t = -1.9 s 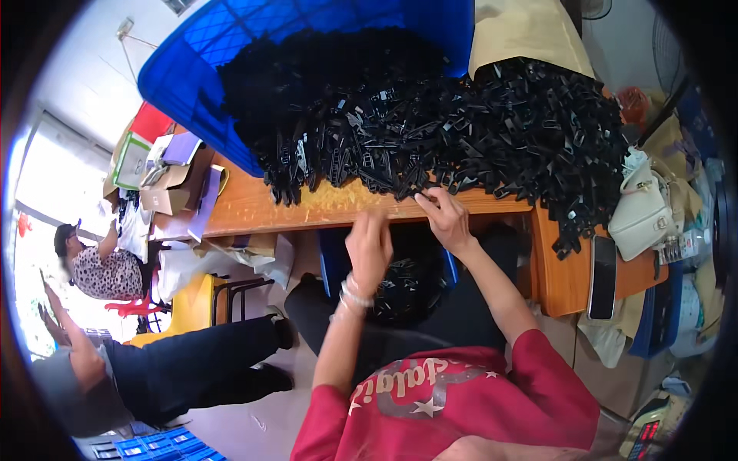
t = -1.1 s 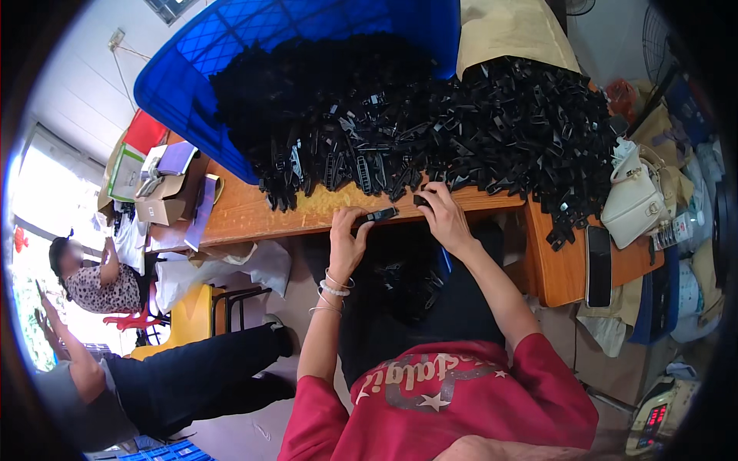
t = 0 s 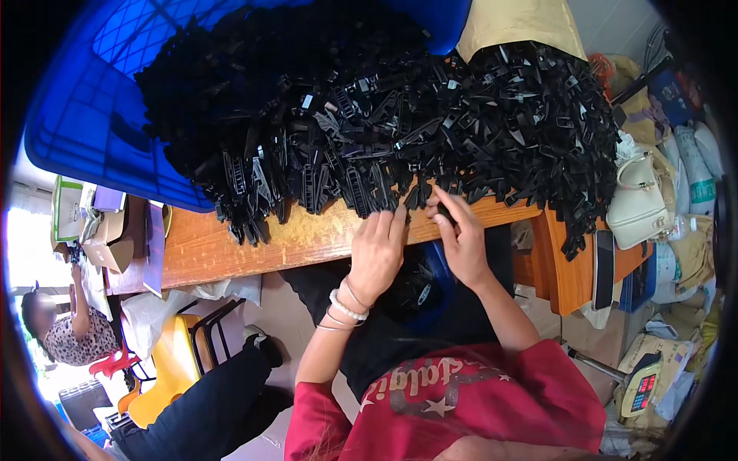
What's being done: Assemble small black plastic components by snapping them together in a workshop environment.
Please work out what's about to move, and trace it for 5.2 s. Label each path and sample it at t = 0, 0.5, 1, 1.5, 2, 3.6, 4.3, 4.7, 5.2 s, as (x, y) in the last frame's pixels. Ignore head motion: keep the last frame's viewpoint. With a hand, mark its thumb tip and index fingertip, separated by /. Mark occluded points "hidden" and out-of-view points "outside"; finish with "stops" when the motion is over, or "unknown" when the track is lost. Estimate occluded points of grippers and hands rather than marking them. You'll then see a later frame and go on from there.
long black plastic clip body: (406, 204) (336, 234) (378, 242) (387, 243) (383, 242) (381, 269) hidden hidden hidden
small black plastic clip lever: (442, 209) (401, 219) (421, 227) (414, 253) (409, 254) (400, 271) hidden hidden hidden
long black plastic clip body: hidden hidden hidden hidden hidden hidden (365, 199) (394, 215) (391, 217)
left hand: (403, 233)/(404, 210) (347, 249)/(335, 250) (362, 245)/(361, 230) (373, 244)/(370, 231) (370, 247)/(370, 236) (368, 238)/(369, 220) (375, 223)/(383, 197) (397, 228)/(395, 212) (376, 212)/(375, 212)
right hand: (442, 217)/(436, 190) (402, 232)/(393, 207) (405, 234)/(406, 214) (406, 259)/(414, 244) (405, 265)/(412, 247) (407, 278)/(407, 265) (421, 230)/(424, 211) (436, 230)/(443, 217) (417, 231)/(417, 215)

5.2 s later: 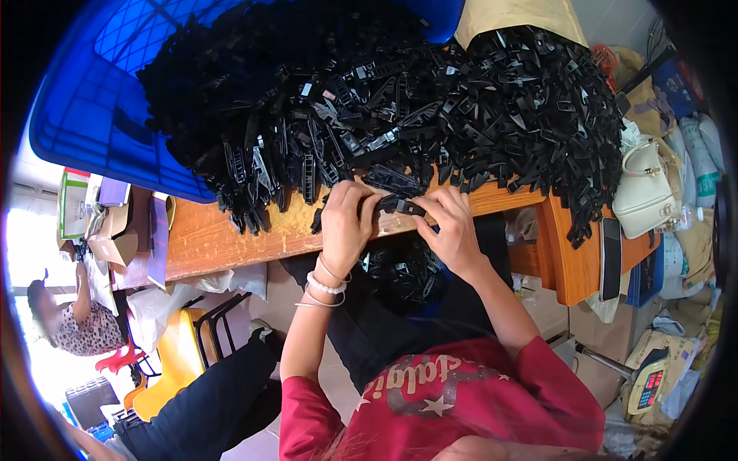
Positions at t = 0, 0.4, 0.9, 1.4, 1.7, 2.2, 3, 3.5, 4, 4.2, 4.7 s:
long black plastic clip body: (390, 204) (385, 214) (393, 225) hidden hidden hidden hidden hidden hidden hidden hidden
small black plastic clip lever: (413, 207) (415, 206) (415, 223) hidden hidden hidden hidden hidden hidden hidden hidden
long black plastic clip body: hidden hidden hidden hidden (382, 189) (375, 219) (395, 218) (396, 221) (393, 224) (386, 227) hidden
small black plastic clip lever: hidden hidden hidden hidden (449, 176) (428, 196) (427, 200) (426, 210) (414, 221) (400, 226) hidden
long black plastic clip body: hidden hidden hidden hidden hidden (382, 200) (382, 200) (382, 200) (382, 200) (382, 200) (391, 213)
left hand: (375, 200)/(374, 199) (371, 197)/(365, 198) (378, 233)/(378, 219) (393, 246)/(385, 220) (396, 205)/(392, 185) (389, 227)/(384, 218) (379, 226)/(378, 214) (378, 230)/(378, 217) (376, 233)/(378, 219) (382, 236)/(381, 220) (387, 224)/(391, 203)
right hand: (417, 218)/(417, 202) (419, 217)/(420, 200) (423, 232)/(420, 216) (419, 241)/(417, 231) (449, 188)/(443, 170) (431, 208)/(430, 196) (426, 212)/(429, 199) (430, 217)/(430, 201) (418, 232)/(414, 211) (406, 235)/(401, 217) (476, 200)/(484, 186)

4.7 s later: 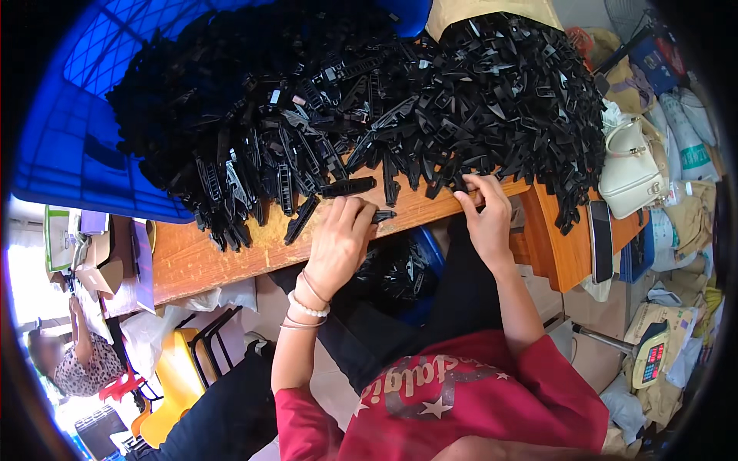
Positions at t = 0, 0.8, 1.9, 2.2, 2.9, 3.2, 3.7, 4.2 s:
long black plastic clip body: (374, 216) (384, 229) hidden hidden hidden hidden hidden hidden
small black plastic clip lever: (474, 196) (410, 227) hidden hidden hidden hidden hidden hidden
long black plastic clip body: (348, 187) (348, 187) (364, 212) (372, 225) hidden hidden hidden hidden
small black plastic clip lever: hidden (453, 192) (407, 210) (398, 223) hidden hidden hidden hidden
long black plastic clip body: (390, 181) (390, 181) (390, 181) (390, 181) (383, 178) (374, 206) (385, 216) hidden
small black plastic clip lever: hidden (427, 188) (427, 188) (427, 188) (425, 187) (423, 199) (412, 214) hidden
left hand: (370, 227)/(372, 206) (373, 240)/(370, 225) (364, 236)/(356, 226) (362, 238)/(360, 224) (381, 216)/(388, 195) (384, 228)/(381, 217) (374, 229)/(372, 214) (394, 218)/(394, 195)
right hand: (460, 194)/(467, 179) (415, 239)/(411, 217) (415, 219)/(406, 195) (401, 235)/(397, 213) (435, 203)/(429, 194) (421, 211)/(422, 191) (421, 225)/(421, 210) (420, 203)/(424, 179)

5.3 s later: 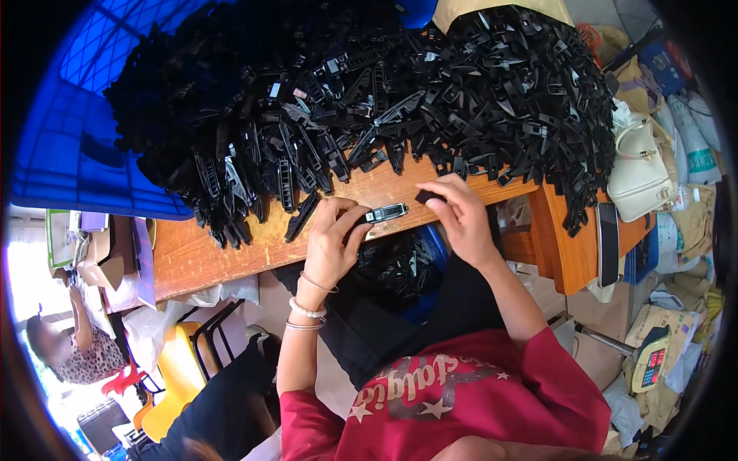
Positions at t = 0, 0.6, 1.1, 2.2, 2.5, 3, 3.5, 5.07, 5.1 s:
small black plastic clip lever: (429, 197) (406, 212) hidden hidden hidden hidden hidden hidden hidden
long black plastic clip body: (301, 217) (301, 217) (303, 210) (340, 229) (339, 225) (339, 220) (348, 217) hidden hidden
small black plastic clip lever: hidden hidden (398, 169) (359, 223) (357, 220) (355, 216) (370, 202) hidden hidden
left hand: (365, 227)/(365, 210) (365, 229)/(367, 211) (332, 228)/(318, 211) (340, 240)/(334, 228) (339, 236)/(331, 224) (339, 229)/(330, 215) (339, 230)/(330, 218) (368, 228)/(356, 214) (370, 231)/(359, 216)
right hand: (428, 203)/(419, 185) (411, 223)/(407, 204) (387, 193)/(383, 181) (370, 226)/(363, 215) (368, 225)/(358, 211) (365, 236)/(346, 224) (373, 205)/(366, 191) (434, 179)/(445, 163) (435, 179)/(444, 163)

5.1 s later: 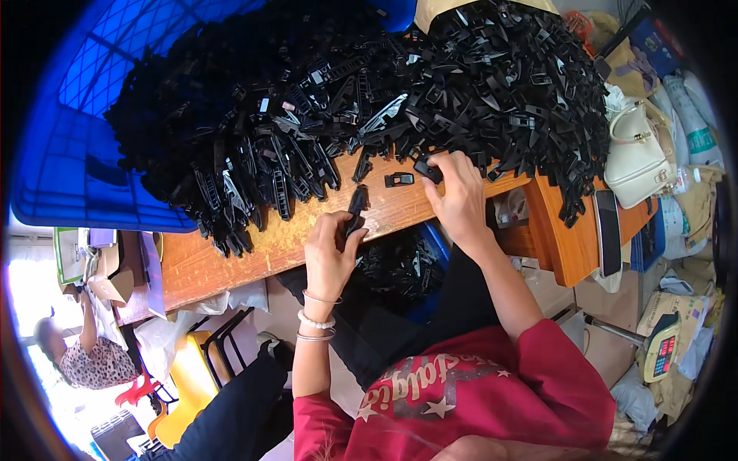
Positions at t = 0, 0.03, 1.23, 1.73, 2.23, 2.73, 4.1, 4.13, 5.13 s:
long black plastic clip body: (356, 209) (361, 212) (371, 221) (363, 225) hidden hidden hidden hidden hidden
small black plastic clip lever: (428, 171) (428, 172) (395, 200) (379, 222) hidden hidden hidden hidden hidden
long black plastic clip body: hidden hidden (361, 167) (361, 167) (364, 180) (379, 203) hidden hidden hidden
small black plastic clip lever: hidden hidden hidden hidden (388, 180) (400, 209) hidden hidden hidden
long black plastic clip body: hidden hidden hidden hidden hidden hidden (370, 181) (370, 183) (379, 219)
small black plastic clip lever: hidden hidden hidden hidden hidden hidden (442, 179) (440, 181) (404, 207)
left hand: (363, 233)/(350, 219) (365, 235)/(353, 221) (353, 234)/(352, 218) (363, 239)/(361, 221) (365, 205)/(360, 188) (374, 210)/(371, 193) (385, 200)/(380, 189) (382, 204)/(378, 193) (364, 235)/(365, 219)
right hand: (425, 181)/(434, 164) (426, 180)/(433, 164) (397, 212)/(390, 192) (386, 230)/(378, 214) (400, 184)/(399, 176) (405, 218)/(403, 199) (429, 182)/(425, 160) (428, 187)/(425, 162) (410, 215)/(399, 199)

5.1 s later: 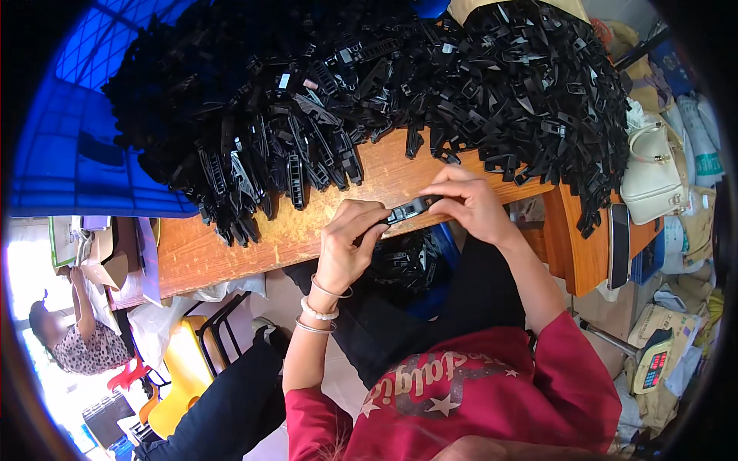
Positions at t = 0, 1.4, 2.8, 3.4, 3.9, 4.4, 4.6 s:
long black plastic clip body: hidden hidden hidden hidden hidden (404, 201) (429, 207)
left hand: (382, 229)/(385, 212) (380, 218)/(379, 206) (431, 106)/(420, 80) (386, 180)/(384, 154) (390, 182)/(379, 181) (399, 217)/(409, 193) (417, 218)/(420, 197)
right hand: (432, 211)/(421, 193) (422, 211)/(417, 191) (442, 101)/(441, 78) (434, 136)/(428, 102) (457, 168)/(445, 143) (444, 203)/(455, 186) (458, 204)/(464, 188)

